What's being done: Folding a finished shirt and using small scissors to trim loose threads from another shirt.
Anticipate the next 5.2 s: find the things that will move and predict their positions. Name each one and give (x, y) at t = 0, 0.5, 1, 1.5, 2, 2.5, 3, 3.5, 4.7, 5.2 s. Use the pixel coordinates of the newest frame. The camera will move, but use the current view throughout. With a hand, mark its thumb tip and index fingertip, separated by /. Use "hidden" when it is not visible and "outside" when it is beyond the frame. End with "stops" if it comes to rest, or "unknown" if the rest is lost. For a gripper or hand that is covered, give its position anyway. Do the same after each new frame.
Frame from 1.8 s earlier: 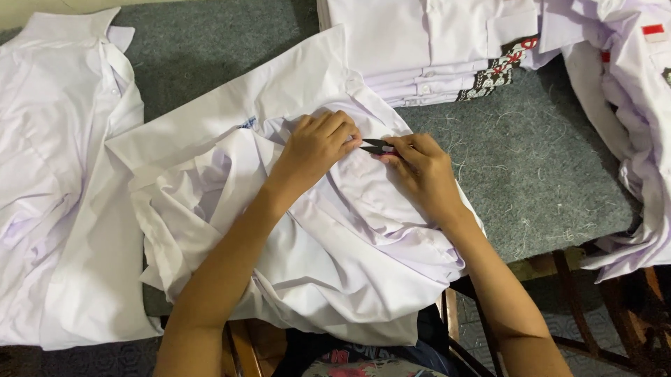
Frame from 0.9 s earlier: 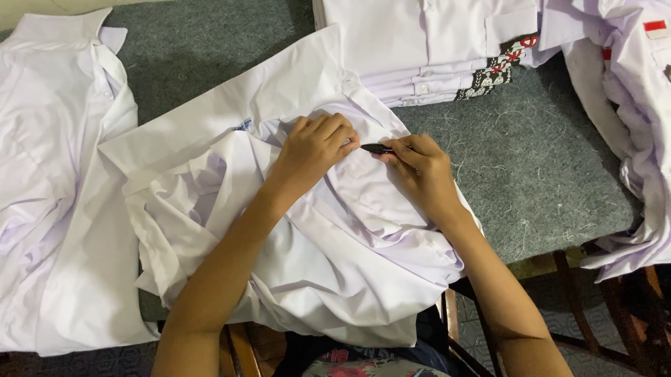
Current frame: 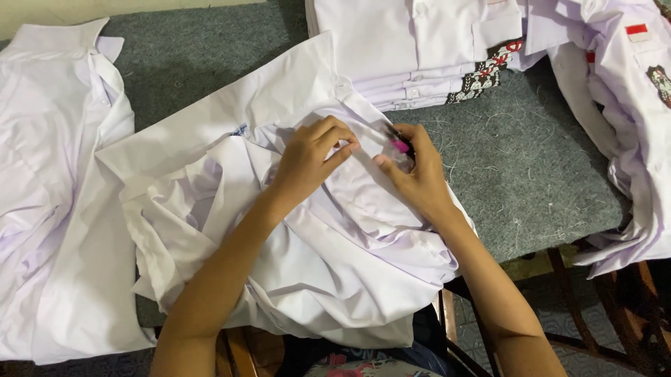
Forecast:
black and pink thread snips: (402, 145) (398, 173) (433, 150) (506, 113) (391, 173) (472, 118) (402, 179) (442, 150) (385, 190) (381, 191)
left hand: (356, 145)/(353, 144) (368, 157)/(367, 155) (355, 142)/(357, 145) (333, 136)/(331, 137) (349, 154)/(347, 152) (354, 155)/(352, 155) (368, 171)/(369, 172) (363, 165)/(364, 166) (350, 194)/(347, 196) (355, 190)/(349, 193)
right hand: (375, 156)/(390, 129) (371, 168)/(372, 161) (403, 141)/(402, 134) (483, 103)/(492, 106) (381, 171)/(376, 163) (447, 122)/(457, 131) (377, 177)/(372, 167) (413, 146)/(410, 140) (384, 203)/(381, 185) (376, 204)/(375, 194)

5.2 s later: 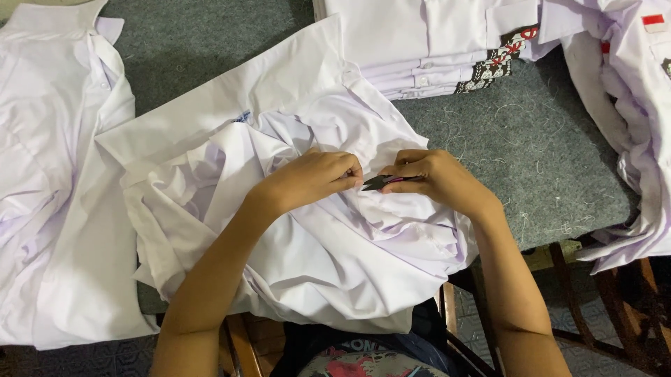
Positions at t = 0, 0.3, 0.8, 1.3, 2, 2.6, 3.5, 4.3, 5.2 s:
black and pink thread snips: (388, 180) (386, 181) (386, 181) (386, 182) (418, 150) (405, 157) (447, 129) (512, 109) (504, 120)
crumpled white shirt with blue label: (299, 212) (299, 211) (298, 212) (298, 212) (300, 209) (302, 212) (301, 209) (311, 197) (319, 192)
left hand: (361, 179)/(355, 182) (361, 179)/(355, 181) (360, 181)/(356, 183) (360, 182)/(354, 184) (359, 157)/(358, 155) (369, 146)/(366, 144) (360, 165)/(358, 169) (338, 147)/(343, 144) (297, 137)/(343, 79)
right hand: (382, 194)/(381, 184) (383, 193)/(378, 180) (382, 193)/(377, 179) (382, 195)/(378, 180) (390, 178)/(388, 134) (367, 172)/(369, 164) (425, 146)/(449, 150) (466, 133)/(484, 131) (464, 160)/(475, 155)

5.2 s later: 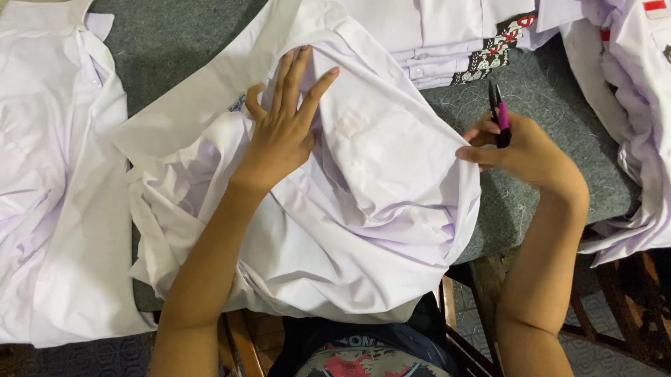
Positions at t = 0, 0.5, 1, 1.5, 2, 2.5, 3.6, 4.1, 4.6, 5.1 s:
black and pink thread snips: (500, 113) (503, 113) (506, 112) (509, 112) (509, 110) (507, 112) (397, 165) (392, 164) (390, 164) (400, 158)
crumpled white shirt with blue label: (312, 188) (313, 205) (314, 198) (314, 203) (315, 199) (316, 210) (309, 212) (309, 213) stops
left hand: (290, 134)/(334, 73) (344, 168)/(371, 160) (347, 164)/(356, 180) (357, 173)/(353, 178) (361, 171)/(358, 162) (364, 157)/(357, 167) (365, 157)/(357, 162) (360, 156)/(360, 160) (362, 159)/(364, 163) (362, 162)/(369, 147)
right hand: (460, 154)/(470, 149) (462, 153)/(474, 146) (465, 153)/(494, 146) (466, 153)/(486, 149) (468, 153)/(499, 145) (467, 154)/(480, 148) (394, 177)/(397, 158) (389, 178)/(385, 157) (388, 177)/(383, 155) (397, 172)/(390, 149)

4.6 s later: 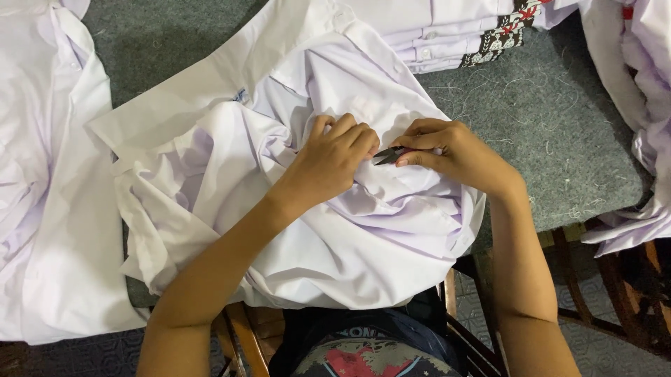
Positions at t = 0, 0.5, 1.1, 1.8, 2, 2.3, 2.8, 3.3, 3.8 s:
black and pink thread snips: (395, 154) (406, 148) (399, 157) (397, 157) (397, 149) (390, 149) (381, 151) (381, 152) (412, 123)
left hand: (365, 148)/(367, 152) (365, 152)/(373, 136) (365, 149)/(370, 130) (366, 150)/(370, 137) (364, 143)/(366, 128) (364, 141)/(364, 124) (363, 142)/(362, 125) (362, 142)/(362, 127) (358, 131)/(354, 118)
right hand: (393, 168)/(387, 144) (403, 163)/(395, 138) (394, 172)/(382, 149) (393, 169)/(379, 147) (392, 166)/(382, 139) (387, 159)/(378, 136) (379, 161)/(372, 144) (378, 162)/(375, 146) (401, 147)/(398, 116)

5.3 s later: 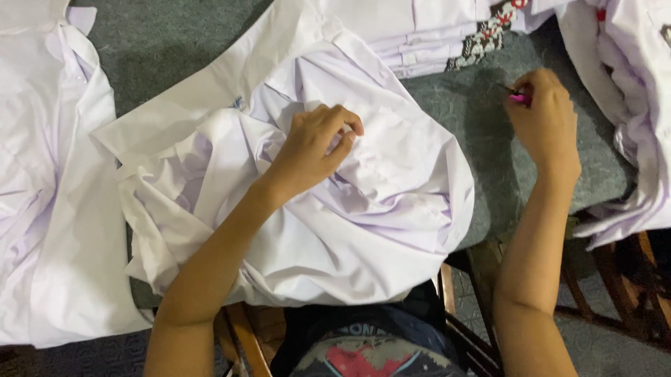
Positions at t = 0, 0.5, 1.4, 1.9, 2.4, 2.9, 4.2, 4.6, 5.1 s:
black and pink thread snips: (518, 96) (539, 100) (549, 111) stops
crumpled white shirt with blue label: (309, 197) (305, 185) (309, 178) (334, 130) (347, 129) (352, 124) (344, 135) (342, 139) (332, 140)
left hand: (349, 138)/(355, 139) (306, 110)/(317, 106) (151, 180)/(131, 179) (97, 141)/(111, 116) (208, 161)/(204, 136) (273, 189)/(261, 181) (214, 98)/(218, 100) (134, 95)/(133, 92) (142, 92)/(140, 91)
right hand: (511, 106)/(516, 94) (526, 107)/(548, 84) (453, 74)/(451, 63) outside (485, 24)/outside (332, 238)/(326, 226) (345, 299)/(320, 286) (380, 283)/(365, 246) (426, 268)/(422, 248)

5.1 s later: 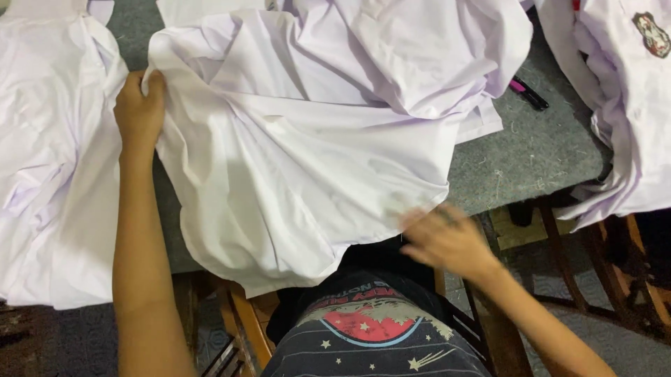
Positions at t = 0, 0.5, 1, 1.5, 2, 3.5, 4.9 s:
black and pink thread snips: (525, 92) (525, 92) (525, 92) (525, 92) (520, 105) (438, 224) (521, 147)
left hand: (155, 75)/(153, 76) (158, 77)/(156, 86) (149, 64)/(139, 70) (370, 196)/(368, 190) (399, 226)/(390, 220) (408, 216)/(400, 206) (416, 205)/(404, 196)
right hand: (412, 242)/(408, 222) (419, 239)/(417, 229) (411, 242)/(425, 246) (516, 106)/(524, 90) (514, 112)/(519, 101) (433, 237)/(429, 221) (514, 159)/(523, 143)

